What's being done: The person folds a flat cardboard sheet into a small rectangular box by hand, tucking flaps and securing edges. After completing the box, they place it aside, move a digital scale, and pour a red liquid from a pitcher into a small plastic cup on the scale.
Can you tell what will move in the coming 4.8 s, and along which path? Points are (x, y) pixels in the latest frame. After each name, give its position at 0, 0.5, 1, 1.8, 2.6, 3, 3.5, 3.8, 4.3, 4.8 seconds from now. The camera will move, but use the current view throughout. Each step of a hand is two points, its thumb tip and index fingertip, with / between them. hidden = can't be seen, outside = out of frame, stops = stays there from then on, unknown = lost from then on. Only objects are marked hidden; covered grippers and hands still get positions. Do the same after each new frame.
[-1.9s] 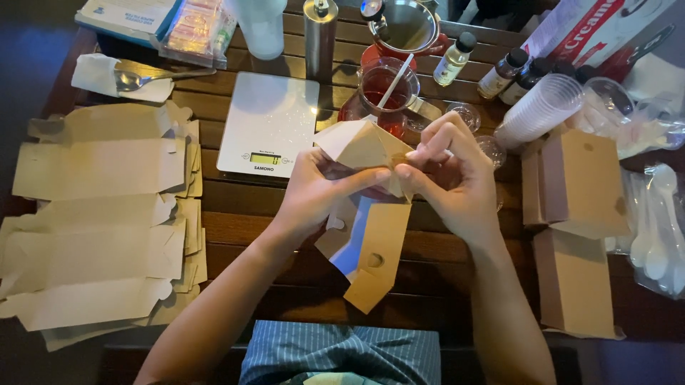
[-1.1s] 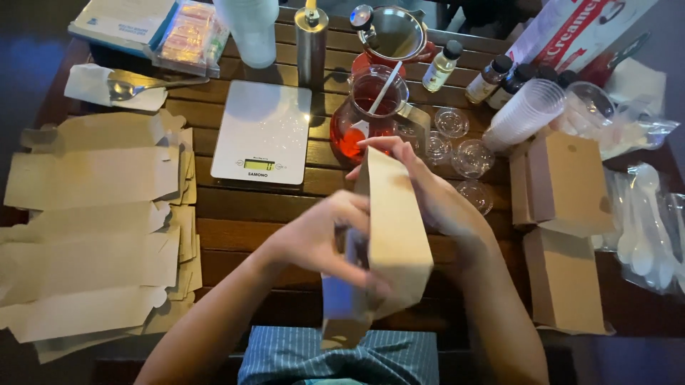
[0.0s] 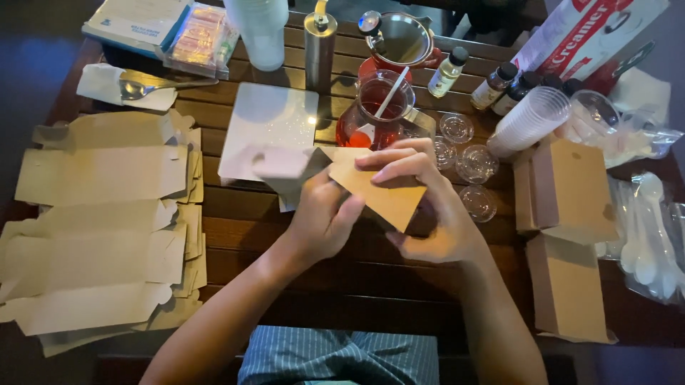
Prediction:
folding brown cardboard box: (348, 182) (326, 188) (317, 193) (328, 184) (336, 188) (337, 192) stops
left hand: (367, 194)/(377, 181) (385, 183)/(372, 164) (361, 178)/(323, 148) (373, 190)/(369, 157) (387, 191)/(387, 167) (392, 199)/(375, 163) (385, 184)/(372, 175) (384, 191)/(372, 178) (401, 195)/(384, 185) (403, 192)/(386, 185)
right hand: (380, 240)/(380, 183) (376, 190)/(383, 158) (398, 184)/(382, 169) (393, 193)/(404, 186) (407, 174)/(420, 163) (410, 172)/(426, 163) (411, 178)/(418, 175) (409, 184)/(417, 182) (410, 168)/(421, 169) (400, 169)/(410, 167)

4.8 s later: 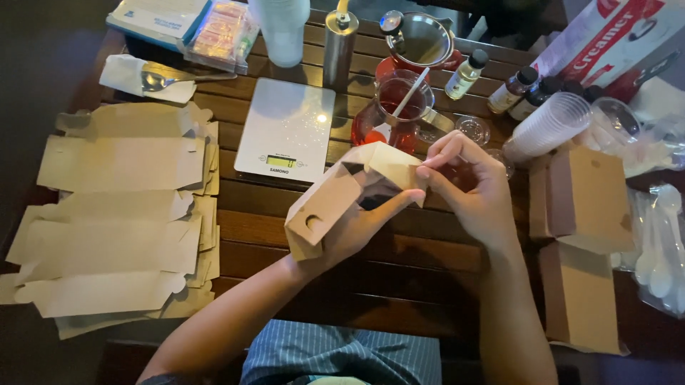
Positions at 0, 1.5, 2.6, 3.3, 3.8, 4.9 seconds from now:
folding brown cardboard box: (351, 190) (344, 186) (365, 166) stops
left hand: (421, 192)/(404, 184) (402, 184)/(401, 157) (412, 178)/(404, 189) (394, 174)/(384, 153) (395, 178)/(388, 150) (387, 165)/(374, 151)
right hand: (418, 169)/(428, 167) (406, 171)/(391, 143) (421, 155)/(421, 146) (417, 172)/(412, 179) (420, 171)/(411, 175) (410, 180)/(409, 178)

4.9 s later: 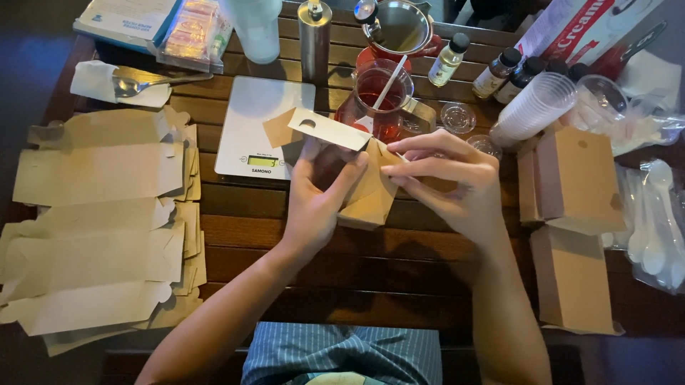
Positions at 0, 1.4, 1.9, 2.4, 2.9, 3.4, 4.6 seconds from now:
folding brown cardboard box: (345, 160) (356, 174) (352, 177) (360, 171) (353, 169) (348, 170) (355, 172)
left hand: (365, 159)/(352, 146) (394, 163)/(376, 169) (392, 162)/(378, 169) (395, 173)/(385, 172) (386, 171)/(372, 162) (381, 171)/(358, 151) (395, 172)/(380, 160)
right hand: (390, 174)/(388, 172) (396, 197)/(396, 181) (392, 191)/(393, 178) (401, 194)/(399, 187) (391, 194)/(393, 148) (397, 175)/(384, 160) (400, 169)/(387, 162)

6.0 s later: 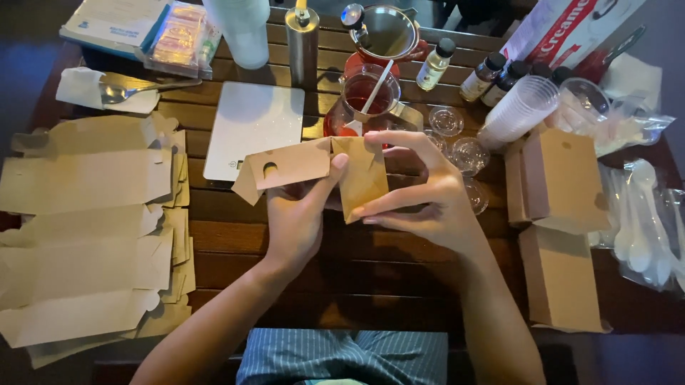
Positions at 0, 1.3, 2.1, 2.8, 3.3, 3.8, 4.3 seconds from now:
folding brown cardboard box: (326, 173) (329, 201) (370, 226) (345, 184) (328, 181) (323, 184) (322, 187)
left hand: (338, 161)/(322, 138) (402, 214)/(381, 198) (354, 174)/(360, 153) (358, 173)/(334, 169) (367, 183)/(339, 183) (370, 187)/(341, 181) (369, 189)/(342, 182)
right hand: (363, 219)/(359, 209) (359, 225)/(355, 189) (374, 174)/(380, 165) (385, 178)/(395, 180) (377, 175)/(387, 179) (383, 172)/(390, 172) (378, 183)/(388, 179)

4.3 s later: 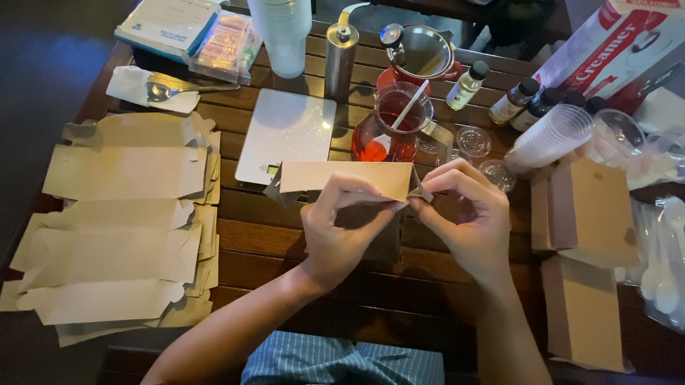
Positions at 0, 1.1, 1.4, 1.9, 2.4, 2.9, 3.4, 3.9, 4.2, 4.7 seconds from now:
folding brown cardboard box: (353, 198) (344, 202) (342, 202) (353, 204) (390, 212) (406, 218) (407, 216) (412, 221) stops
left hand: (399, 204)/(374, 194) (399, 207)/(384, 197) (396, 205)/(382, 194) (405, 208)/(405, 188) (398, 205)/(414, 194) (383, 169)/(354, 150) (368, 182)/(365, 167) (391, 185)/(389, 174) stops
right hand: (408, 198)/(418, 196) (414, 198)/(423, 199) (410, 208)/(417, 201) (415, 194)/(429, 198) (461, 175)/(474, 179) (469, 187)/(476, 180) (434, 174)/(447, 158) (409, 183)/(408, 174) (408, 185)/(420, 187) (407, 187)/(424, 190)

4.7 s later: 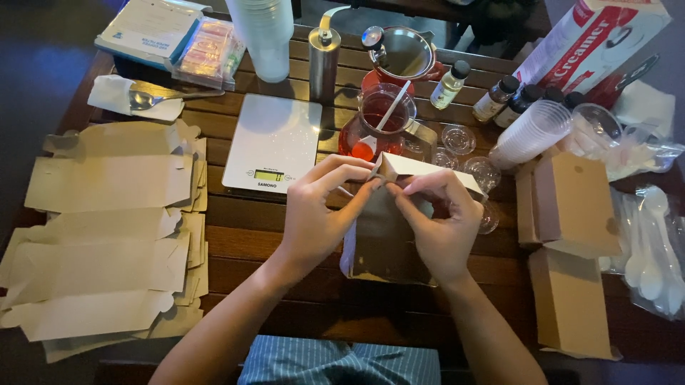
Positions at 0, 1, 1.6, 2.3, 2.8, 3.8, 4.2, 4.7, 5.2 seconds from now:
folding brown cardboard box: (398, 219) (400, 210) (400, 211) (416, 214) (416, 216) (373, 210) (366, 226) (360, 233) (359, 231)
left hand: (378, 183)/(378, 176) (378, 185)/(378, 180) (377, 186)/(375, 179) (394, 192)/(380, 178) (377, 194)/(378, 178) (330, 170)/(345, 155) (319, 181)/(337, 161) (351, 179)/(350, 171) (338, 161)/(332, 162)
right hand: (392, 187)/(408, 190) (401, 186)/(415, 191) (396, 189)/(414, 187) (384, 191)/(404, 186) (381, 196)/(398, 195) (363, 235)/(358, 199) (356, 230)/(345, 208) (353, 234)/(345, 229) (353, 228)/(342, 221)

